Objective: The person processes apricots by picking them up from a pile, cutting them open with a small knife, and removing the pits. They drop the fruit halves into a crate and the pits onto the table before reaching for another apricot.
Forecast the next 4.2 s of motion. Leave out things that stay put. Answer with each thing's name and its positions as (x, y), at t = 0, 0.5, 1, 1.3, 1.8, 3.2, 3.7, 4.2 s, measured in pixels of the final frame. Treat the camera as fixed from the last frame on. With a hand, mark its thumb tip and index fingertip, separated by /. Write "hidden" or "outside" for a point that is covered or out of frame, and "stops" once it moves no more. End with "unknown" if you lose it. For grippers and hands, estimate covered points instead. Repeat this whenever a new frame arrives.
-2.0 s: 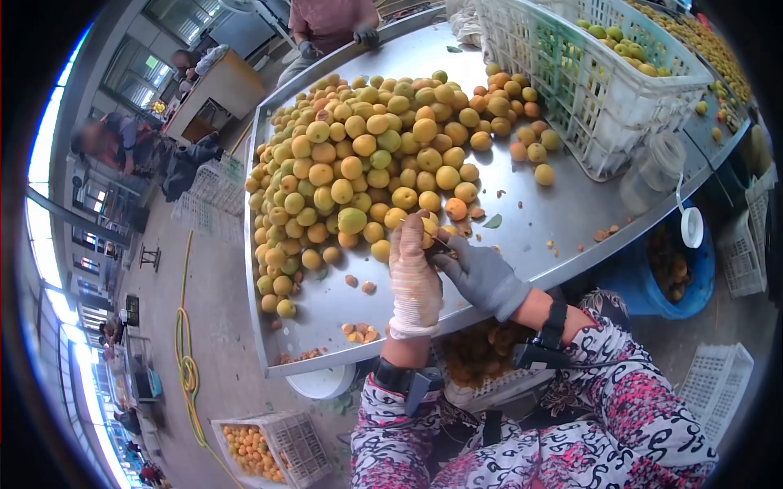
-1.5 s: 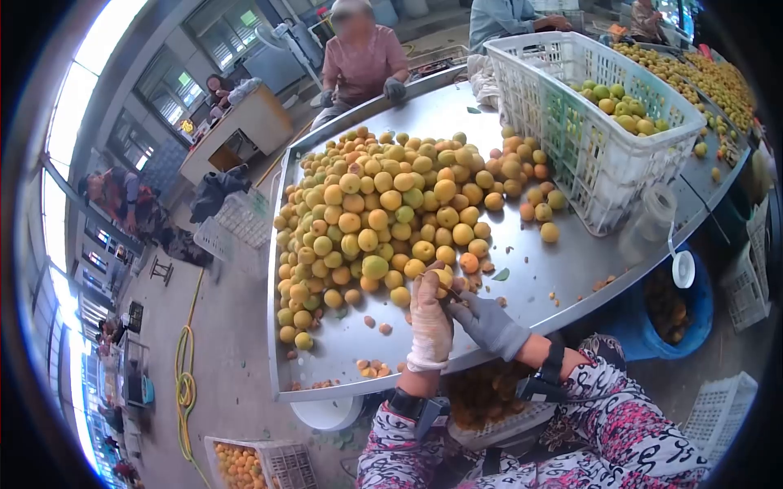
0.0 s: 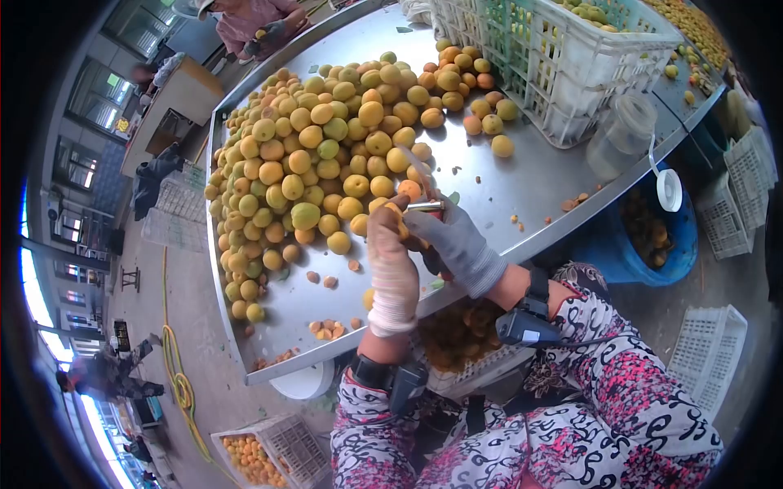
small curved knife with red handle: (432, 199) (432, 198) (440, 178) (425, 186) (458, 157) (437, 183) (405, 245) (431, 185)
yellow-orange apricot: (398, 221) (409, 238) (432, 207) (410, 219) (403, 243) (389, 228) (379, 228) (439, 293)
left hand: (385, 212)/(403, 199) (361, 233)/(403, 227) (429, 254)/(424, 226) (418, 233)/(406, 203) (390, 222)/(409, 221) (400, 229)/(395, 205) (378, 224)/(382, 203) (444, 298)/(455, 274)
right hand: (408, 214)/(405, 214) (431, 200)/(419, 229) (436, 178)/(429, 203) (419, 195)/(412, 216) (432, 175)/(426, 179) (413, 194)/(421, 195) (391, 263)/(398, 239) (417, 198)/(432, 198)

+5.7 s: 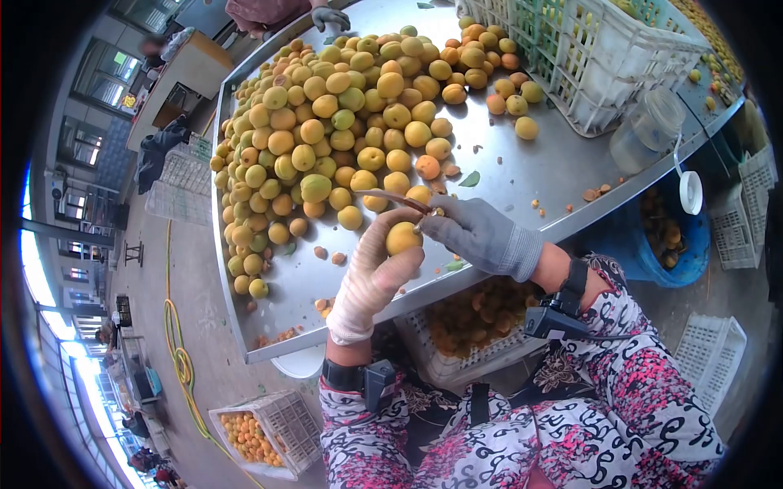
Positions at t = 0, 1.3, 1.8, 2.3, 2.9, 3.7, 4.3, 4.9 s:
small curved knife with red handle: (422, 208) (414, 205) (413, 213) (415, 203) (406, 205) (414, 216) (442, 175) (441, 195)
yellow apricot: (404, 240) (375, 203) (376, 203) (376, 184) (367, 197) (382, 199) (436, 214) (412, 207)
left hand: (418, 252)/(416, 214) (348, 201)/(383, 174) (349, 201)/(387, 174) (358, 187)/(384, 164) (377, 198)/(379, 172) (367, 191)/(385, 176) (459, 227)/(440, 193) (400, 196)/(419, 185)
right hand: (424, 227)/(426, 225) (414, 230)/(415, 214) (406, 232)/(418, 222) (412, 220)/(418, 203) (406, 228)/(411, 209) (404, 235)/(404, 238) (428, 189)/(423, 205) (418, 228)/(424, 197)

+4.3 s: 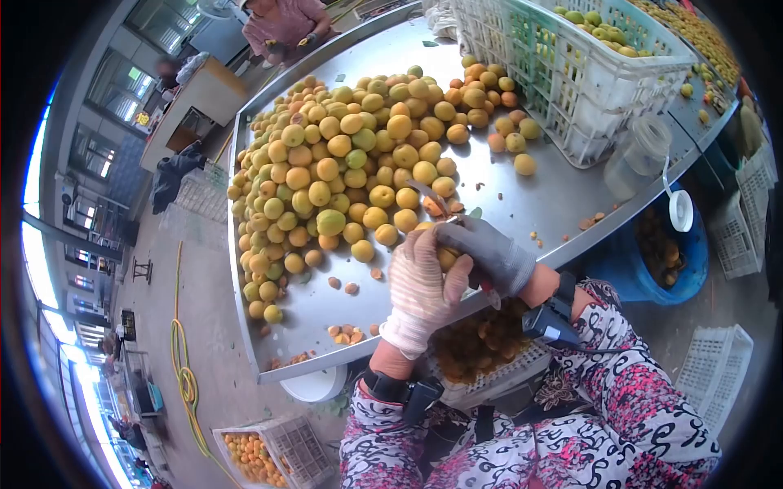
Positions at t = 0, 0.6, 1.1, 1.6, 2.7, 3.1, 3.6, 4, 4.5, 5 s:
small curved knife with red handle: (445, 214) (444, 231) (436, 295) (530, 157) (499, 174) (436, 255) (463, 187) (459, 191) (452, 202) (432, 244)
yellow apricot: (440, 248) (419, 242) (401, 246) (460, 253) (433, 239) (423, 253) hidden hidden hidden hidden
left hand: (460, 260)/(444, 230) (409, 233)/(426, 222) (380, 227)/(416, 226) (446, 235)/(467, 232) (444, 232)/(447, 233) (440, 260)/(424, 226) (484, 326)/(495, 306) (396, 240)/(371, 224) (378, 237)/(391, 214) (381, 247)/(398, 210)
right hand: (434, 226)/(429, 240) (425, 260)/(430, 233) (435, 316)/(439, 306) (499, 161)/(496, 180) (458, 186)/(459, 195) (427, 273)/(431, 255) (453, 201)/(457, 198) (453, 204)/(450, 203) (448, 213)/(448, 219) (429, 261)/(434, 252)

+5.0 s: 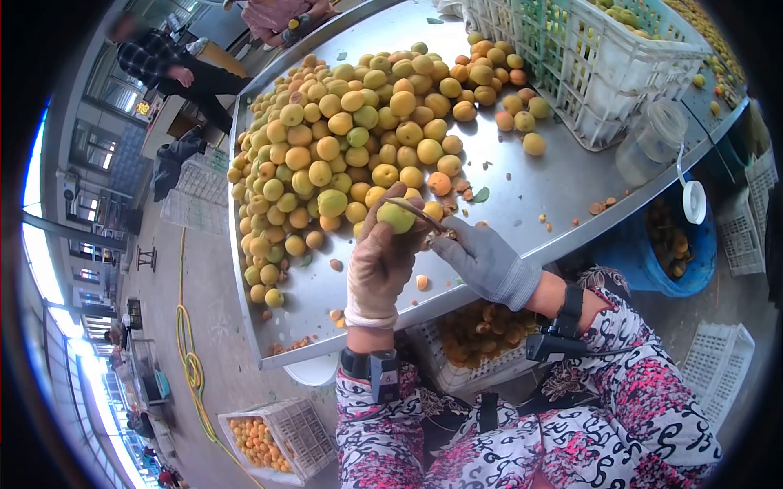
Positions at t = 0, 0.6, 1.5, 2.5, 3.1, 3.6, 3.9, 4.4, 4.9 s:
small curved knife with red handle: (437, 226) (426, 225) (428, 219) hidden hidden (450, 190) (462, 194) (463, 197) (473, 177)
green-yellow apricot: (395, 216) (391, 219) (397, 209) (414, 214) (409, 215) (423, 222) (436, 230) (427, 213) (453, 214)
left hand: (382, 229)/(401, 189) (400, 225)/(397, 199) (401, 222)/(400, 200) (404, 222)/(408, 200) (389, 219)/(404, 194) (457, 240)/(448, 203) (447, 234)/(436, 208) (429, 210)/(424, 194) (443, 293)/(466, 275)
right hand: (434, 244)/(439, 234) (425, 246)/(432, 242) (425, 237)/(426, 229) (424, 255)/(426, 240) (421, 248)/(418, 238) (441, 207)/(440, 228) (442, 212)/(429, 215) (437, 220)/(437, 206) (467, 196)/(444, 196)

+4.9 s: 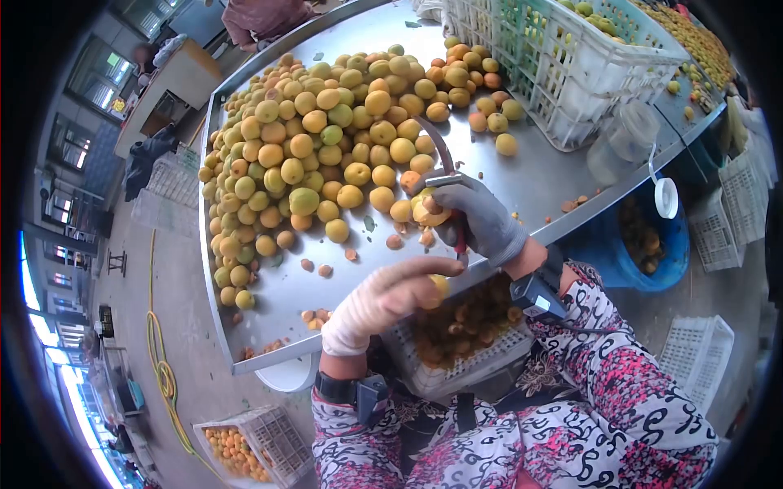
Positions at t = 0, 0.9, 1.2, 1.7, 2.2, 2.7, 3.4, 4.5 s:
small curved knife with red handle: (449, 171) (517, 140) (516, 155) (500, 146) (418, 226) (431, 193) (431, 180) (409, 222)
green-yellow apricot: (429, 208) (437, 241) (441, 244) (445, 259) (408, 228) hidden hidden hidden
yellow apricot: (336, 230) (336, 230) (336, 230) (336, 230) (336, 230) (336, 230) (336, 230) (365, 216)
left hand: (422, 284)/(444, 267) (422, 217)/(447, 218) (422, 215)/(443, 220) (438, 225)/(457, 247) (396, 210)/(418, 208) (443, 258)/(459, 260) (347, 231)/(322, 239) (380, 229)/(364, 190)
right hand: (444, 190)/(420, 190) (491, 133)/(472, 145) (471, 150)/(471, 158) (484, 133)/(488, 176) (414, 241)/(417, 219) (422, 216)/(426, 199) (420, 196)/(423, 196) (408, 242)/(417, 235)

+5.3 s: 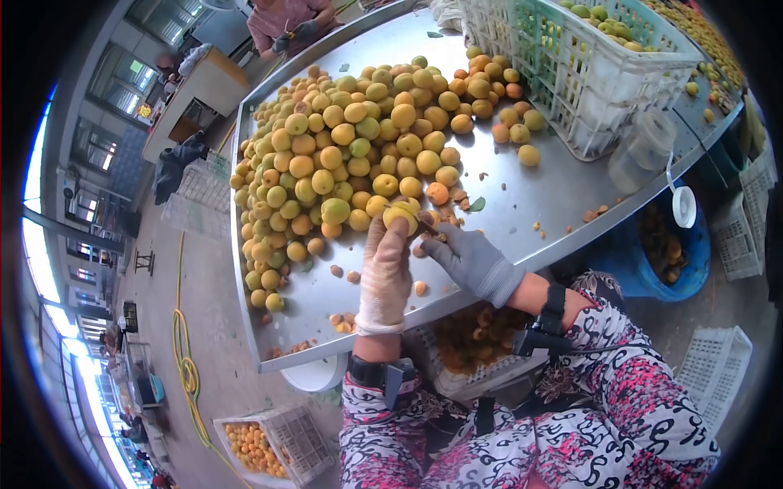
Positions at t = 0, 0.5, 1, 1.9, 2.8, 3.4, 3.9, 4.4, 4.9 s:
small curved knife with red handle: (431, 231) (430, 227) (433, 223) (428, 236) (463, 198) (489, 167) (466, 191) (548, 145) (534, 165)
yellow apricot: (400, 219) (396, 215) (404, 212) (409, 219) (437, 234) (447, 245) (442, 226) (467, 247) (477, 256)
left hand: (391, 218)/(406, 204) (395, 216)/(395, 193) (408, 214)/(404, 200) (396, 210)/(410, 205) (389, 215)/(420, 205) (424, 218)/(458, 225) (421, 211)/(449, 210) (454, 222)/(479, 229) (467, 225)/(487, 236)
right hand: (425, 246)/(426, 223) (427, 242)/(436, 236) (427, 238)/(437, 234) (419, 251)/(424, 231) (464, 209)/(456, 234) (473, 191)/(463, 207) (448, 212)/(442, 214) (524, 139)/(517, 169) (497, 159)/(496, 177)

